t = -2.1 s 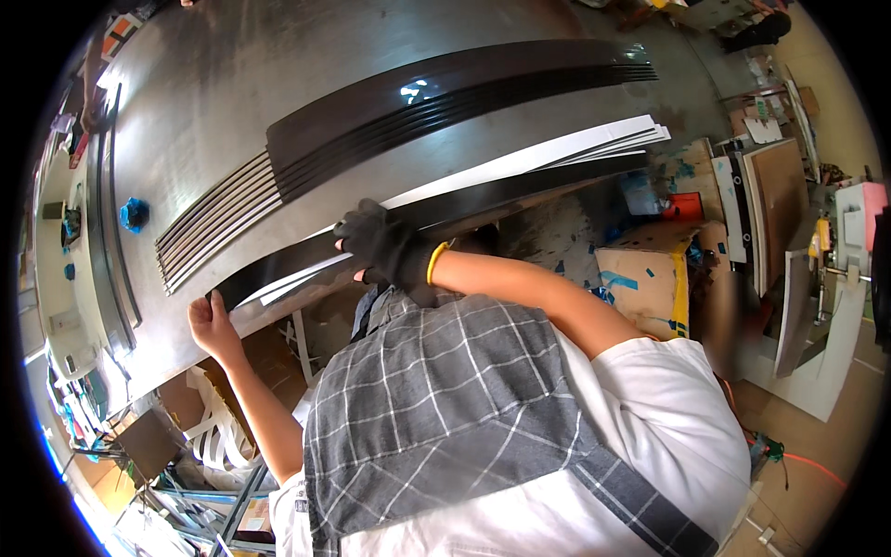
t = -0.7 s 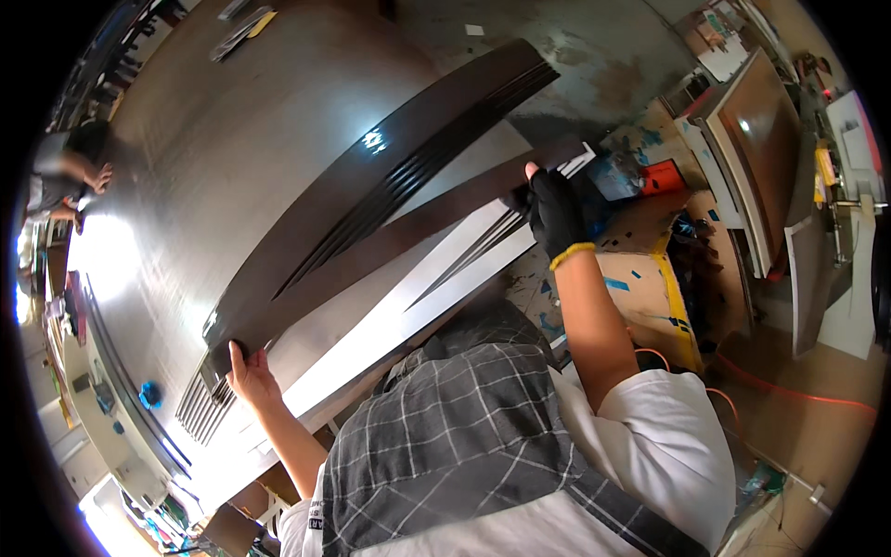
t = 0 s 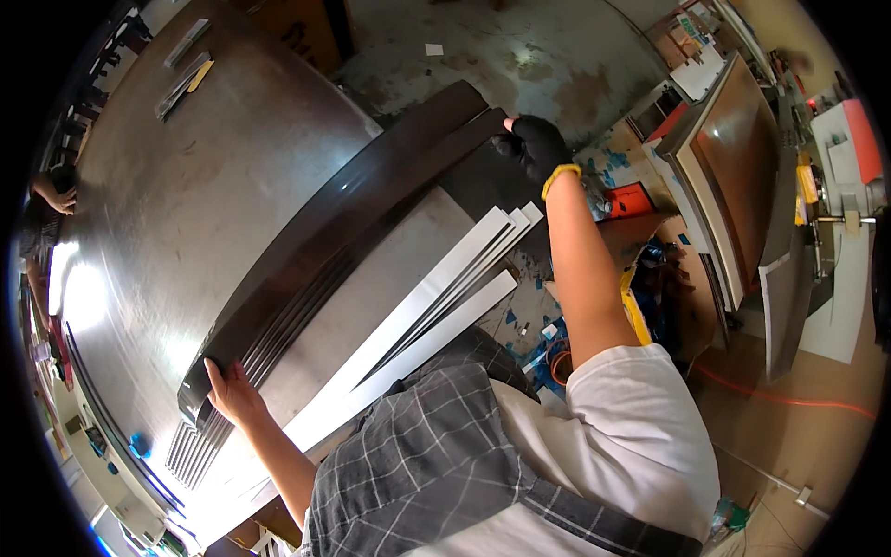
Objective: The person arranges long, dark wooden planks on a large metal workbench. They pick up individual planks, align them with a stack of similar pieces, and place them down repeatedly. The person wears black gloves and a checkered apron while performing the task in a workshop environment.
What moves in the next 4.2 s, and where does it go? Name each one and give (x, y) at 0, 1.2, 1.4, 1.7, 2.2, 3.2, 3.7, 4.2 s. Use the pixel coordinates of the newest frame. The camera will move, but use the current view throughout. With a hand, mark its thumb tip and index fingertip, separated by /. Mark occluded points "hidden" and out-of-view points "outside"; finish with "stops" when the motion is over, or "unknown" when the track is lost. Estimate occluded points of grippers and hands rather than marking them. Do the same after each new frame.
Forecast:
long dark glossy strip: (334, 223) (350, 225) (340, 251) (348, 252) (346, 258) (351, 232) stops
long dark glossy strip: (390, 373) (390, 373) (390, 373) (390, 373) (390, 373) (449, 300) (430, 278) (426, 276)
left hand: (205, 365)/(211, 360) (219, 365)/(221, 366) (215, 382)/(219, 387) (222, 397)/(225, 400) (231, 402)/(233, 406) (447, 308)/(440, 287) (459, 284)/(457, 259) (470, 284)/(465, 252)
right hand: (509, 122)/(508, 127) (520, 119)/(516, 110) (533, 117)/(537, 111) (544, 105)/(541, 111) (546, 101)/(541, 108) (560, 227)/(550, 226) (520, 193)/(527, 182) (514, 203)/(516, 194)

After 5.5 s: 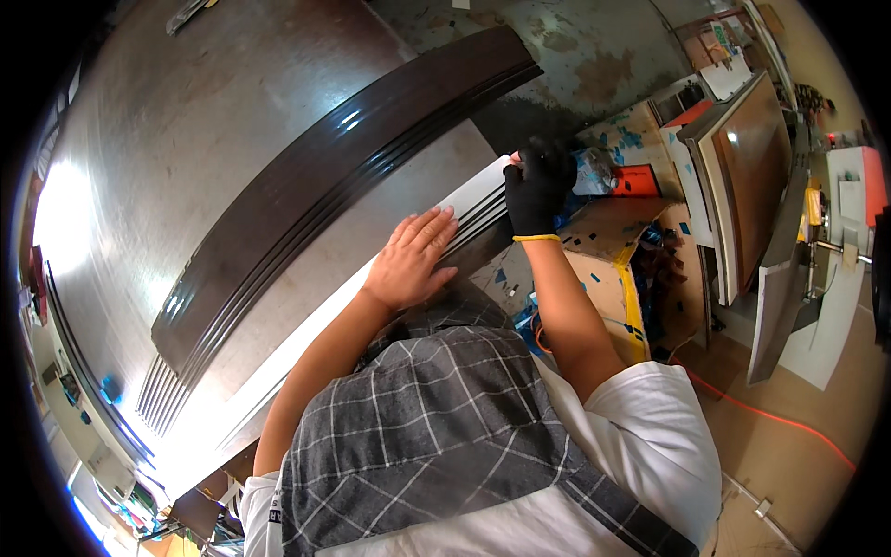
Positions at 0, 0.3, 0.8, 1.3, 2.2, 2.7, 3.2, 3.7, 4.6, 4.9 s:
long dark glossy strip: (379, 265) (375, 269) (362, 284) (338, 301) (292, 341) (285, 378) (272, 352) (302, 268) (348, 156) (344, 154)
white backing paper strip: (379, 265) (374, 268) (350, 297) (325, 317) hidden hidden hidden hidden hidden hidden
left hand: (450, 270)/(454, 222) (437, 263)/(453, 232) (385, 282)/(392, 257) (375, 305)/(387, 292) (269, 440)/(268, 422) (289, 418)/(264, 378) (221, 389)/(227, 385) (193, 388)/(197, 384) (182, 320)/(187, 313) (187, 318)/(194, 311)
right hand: (514, 166)/(520, 159) (453, 251)/(457, 245) (497, 191)/(507, 180) (390, 264)/(399, 255) (300, 385)/(272, 376) (267, 417)/(259, 414) (307, 349)/(298, 340) (466, 155)/(463, 163) (545, 59)/(548, 72) (531, 62)/(535, 70)

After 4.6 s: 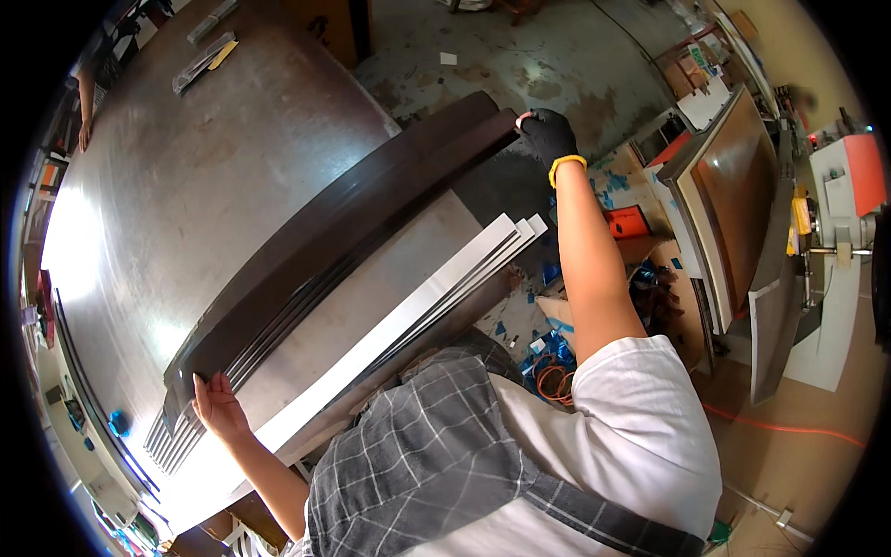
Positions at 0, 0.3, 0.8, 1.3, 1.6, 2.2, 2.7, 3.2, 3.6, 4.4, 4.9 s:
long dark glossy strip: (341, 237) (338, 235) (340, 236) (304, 280) (300, 291) (315, 279) (309, 253) stops
long dark glossy strip: (376, 341) (376, 341) (376, 341) (376, 341) (376, 341) (376, 341) (403, 331) (389, 323) (392, 321) (368, 328) (389, 315)
white backing paper strip: hidden hidden hidden hidden hidden hidden (388, 333) (384, 329) (381, 331) (210, 508) hidden
left hand: (194, 383)/(199, 377) (200, 381)/(205, 376) (208, 381)/(212, 375) (192, 410)/(195, 409) (191, 431)/(195, 430) (198, 430)/(201, 433) (376, 326)/(371, 302) (452, 329)/(453, 289) (439, 326)/(447, 292) (222, 555)/(220, 556) (287, 469)/(283, 457)
right hand: (522, 119)/(527, 132) (510, 122)/(515, 129) (512, 124)/(517, 129) (530, 132)/(530, 121) (532, 124)/(535, 120) (540, 130)/(536, 116) (517, 225)/(512, 209) (507, 225)/(508, 212) (464, 317)/(463, 311) (451, 259)/(465, 234) (322, 431)/(300, 417)

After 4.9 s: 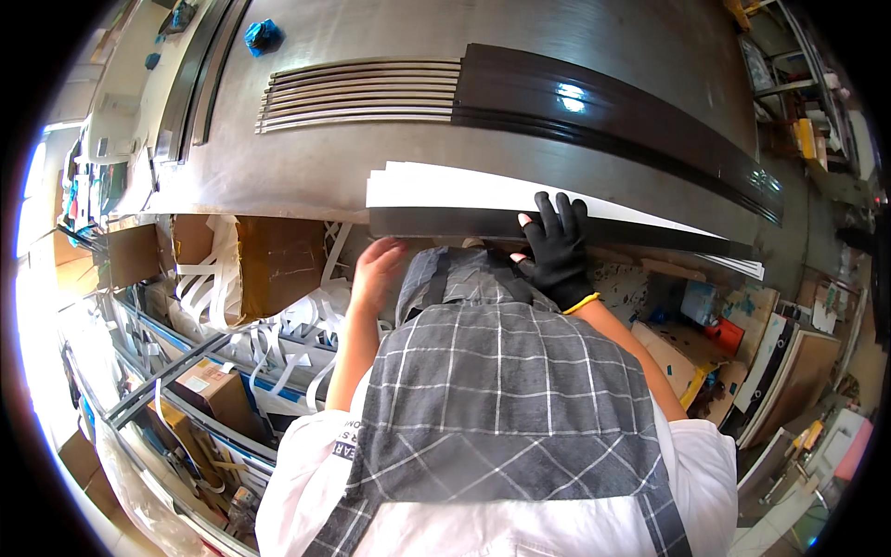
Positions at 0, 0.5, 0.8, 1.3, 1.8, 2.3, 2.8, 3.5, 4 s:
long dark glossy strip: (536, 226) (552, 223) (546, 203) (520, 165) (533, 159) (559, 137) (549, 148) (540, 157) (540, 157)
left hand: (392, 251)/(393, 237) (489, 240)/(504, 199) (563, 205)/(567, 197) (356, 146)/(363, 149) (309, 147)/(317, 148) (316, 141)/(325, 141) (318, 152)/(329, 153) (315, 147)/(317, 145) (304, 156)/(302, 159)
right hand: (520, 250)/(530, 219) (536, 227)/(549, 213) (575, 263)/(596, 248) (693, 227)/(688, 221) (740, 231)/(736, 232) (762, 200)/(757, 201) (752, 198)/(748, 211) (753, 230)/(754, 223) (763, 233)/(755, 232)

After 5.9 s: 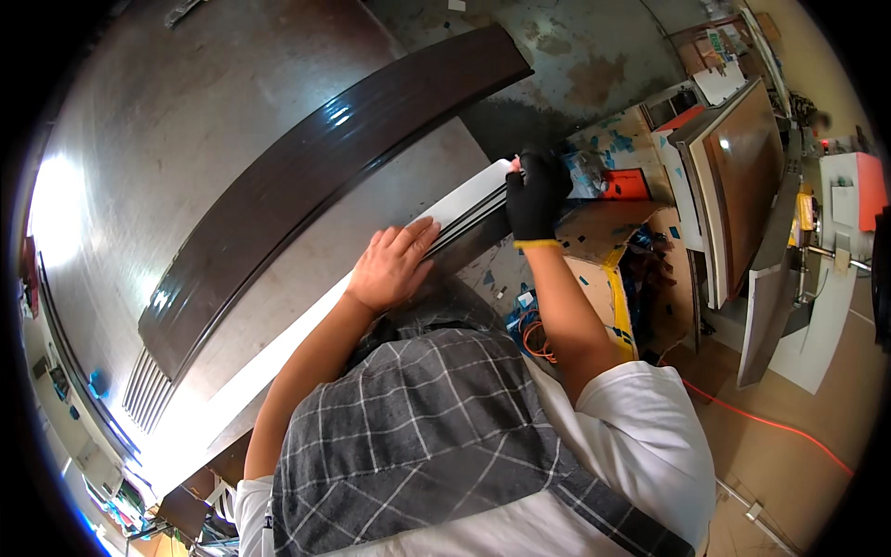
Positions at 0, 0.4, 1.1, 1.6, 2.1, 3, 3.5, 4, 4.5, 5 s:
long dark glossy strip: (376, 262) (354, 281) (300, 322) (311, 340) (279, 356) (306, 264) (331, 227) (325, 186) (326, 190) (315, 226)
white backing paper strip: (376, 262) (338, 292) (189, 526) hidden hidden hidden hidden hidden hidden hidden
left hand: (426, 264)/(434, 234) (411, 266)/(429, 248) (217, 539)/(218, 544) (265, 433)/(259, 415) (248, 407)/(241, 376) (183, 386)/(187, 382) (176, 365)/(181, 362) (172, 348)/(179, 349) (177, 347)/(183, 344) (193, 351)/(196, 348)
right hand: (509, 179)/(509, 169) (453, 219)/(462, 206) (391, 232)/(398, 202) (281, 396)/(264, 389) (234, 422)/(225, 412) (466, 177)/(462, 175) (537, 132)/(534, 132) (540, 73)/(542, 82) (536, 75)/(540, 85) (546, 86)/(544, 74)

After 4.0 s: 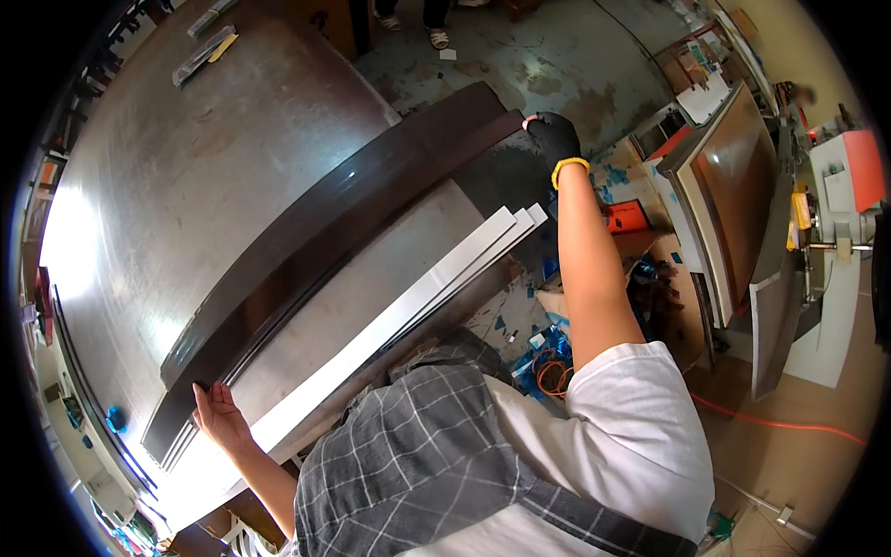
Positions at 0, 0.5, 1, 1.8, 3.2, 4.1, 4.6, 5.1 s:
long dark glossy strip: (334, 244) (336, 248) (329, 279) (327, 279) (321, 260) (321, 260) hidden hidden
bunch of white-backed dark strips: (376, 334) (376, 334) (376, 334) (376, 334) (391, 311) (383, 282) (143, 336) (139, 369)
left hand: (194, 389)/(201, 390) (200, 389)/(205, 386) (213, 393)/(216, 391) (202, 420)/(206, 422) (421, 339)/(413, 294) (360, 319)/(374, 298) (108, 499)/(108, 450) (219, 540)/(234, 521)
right hand: (526, 123)/(530, 131) (524, 123)/(528, 132) (535, 132)/(532, 120) (550, 108)/(546, 112) (560, 197)/(536, 198) (548, 205)/(466, 173) unknown

